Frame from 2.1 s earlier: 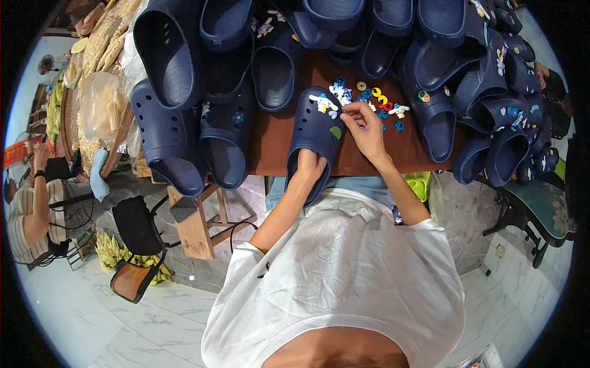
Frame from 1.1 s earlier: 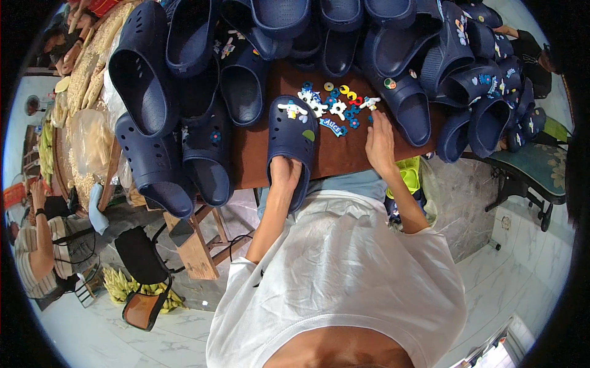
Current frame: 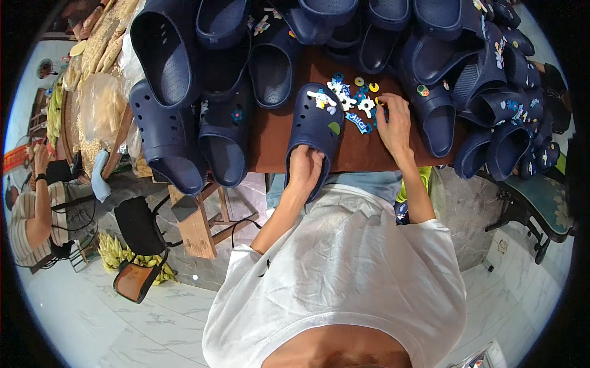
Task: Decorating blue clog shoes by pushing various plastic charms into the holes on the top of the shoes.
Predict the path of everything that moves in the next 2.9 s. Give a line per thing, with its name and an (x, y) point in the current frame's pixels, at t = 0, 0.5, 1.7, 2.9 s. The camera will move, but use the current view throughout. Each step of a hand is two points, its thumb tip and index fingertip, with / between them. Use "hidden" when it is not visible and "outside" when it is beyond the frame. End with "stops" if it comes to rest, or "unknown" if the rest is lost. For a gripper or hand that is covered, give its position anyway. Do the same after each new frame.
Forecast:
round yellow charm: (377, 100) (336, 142) stops
left hand: (307, 139)/(314, 129) (322, 147)/(324, 137) (321, 146)/(320, 157) (321, 148)/(323, 154)
right hand: (380, 108)/(381, 100) (338, 144)/(336, 135) (334, 140)/(334, 138) (333, 147)/(334, 136)

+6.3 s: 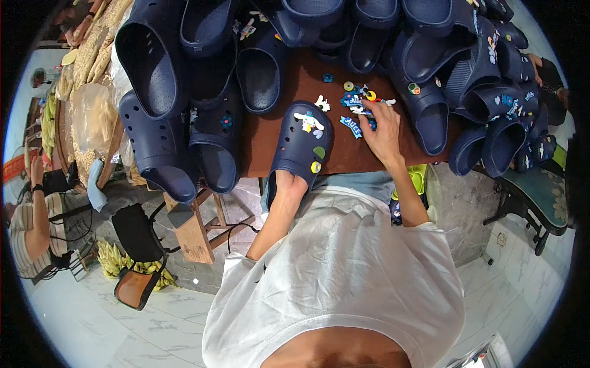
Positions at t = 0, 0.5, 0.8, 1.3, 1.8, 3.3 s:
pale lavender charm: hidden hidden hidden hidden (356, 99) (336, 133)
right hand: (362, 118)/(363, 102) (326, 115)/(321, 102) (363, 96)/(364, 86) (363, 92)/(365, 85) (360, 98)/(356, 96) (339, 131)/(339, 125)

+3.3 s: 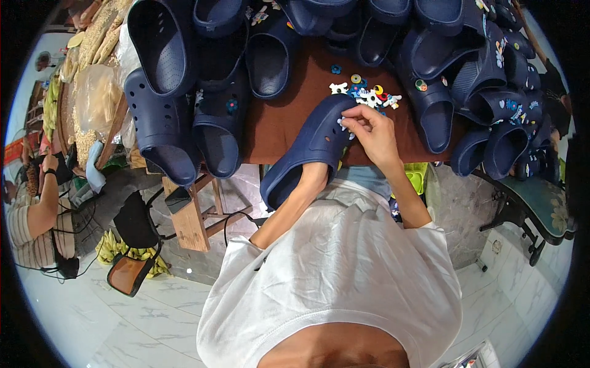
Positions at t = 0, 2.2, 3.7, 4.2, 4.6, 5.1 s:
round yellow charm: hidden (332, 164) (326, 160) (325, 161) (325, 161) (319, 161)
pale lavender charm: (341, 122) (329, 116) (324, 114) (323, 116) (322, 117) (313, 116)
right hand: (344, 121)/(345, 115) (336, 121)/(331, 109) (359, 118)/(355, 105) (380, 114)/(383, 95) (369, 105)/(373, 89) (372, 95)/(379, 82)

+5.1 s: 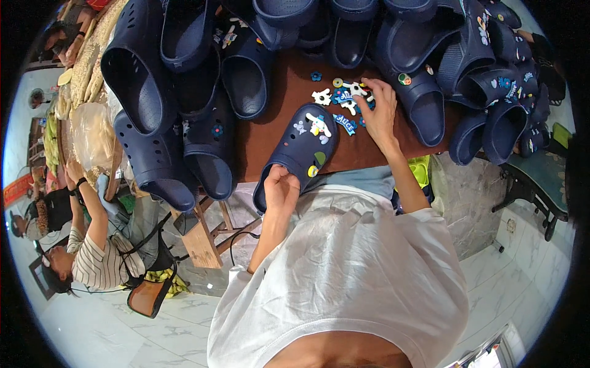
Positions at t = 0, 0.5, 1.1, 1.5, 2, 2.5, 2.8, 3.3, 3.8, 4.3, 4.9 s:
pale lavender charm: (300, 127) (297, 127) (297, 127) (297, 125) (295, 124) (298, 125) (301, 126) (307, 126) (306, 129) (305, 132) (310, 135)
blue flower charm: hidden hidden hidden (364, 121) (363, 121) (361, 122) (324, 137) (297, 147) (287, 149) (284, 151) (290, 151)
left hand: (283, 168)/(287, 156) (281, 169)/(282, 162) (284, 166)/(285, 158) (283, 164)/(282, 160) (282, 164)/(284, 155) (275, 148)/(286, 143) (280, 151)/(287, 146) (289, 155)/(292, 149) (288, 152)/(293, 148) (284, 151)/(290, 149) (289, 151)/(296, 155)
right hand: (357, 96)/(363, 82) (348, 96)/(350, 87) (355, 101)/(352, 89) (384, 110)/(378, 102) (369, 124)/(368, 115) (366, 125)/(367, 119) (328, 139)/(328, 131) (304, 148)/(305, 139) (296, 149)/(296, 142) (301, 162)/(291, 145) (308, 170)/(298, 151)

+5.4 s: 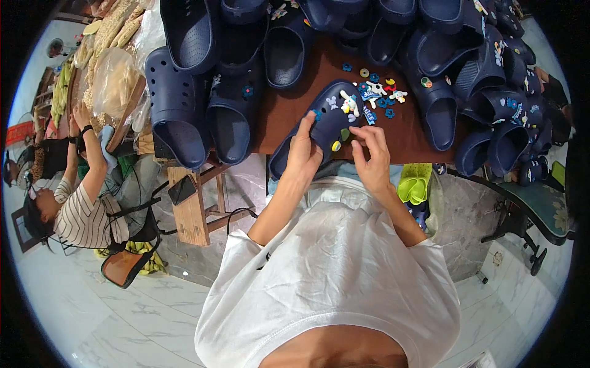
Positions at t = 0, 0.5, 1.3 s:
left hand: (310, 112)/(317, 113) (304, 114)/(312, 111) (338, 137)/(330, 121)
right hand: (355, 143)/(353, 130) (353, 146)/(353, 132) (360, 137)/(364, 123)

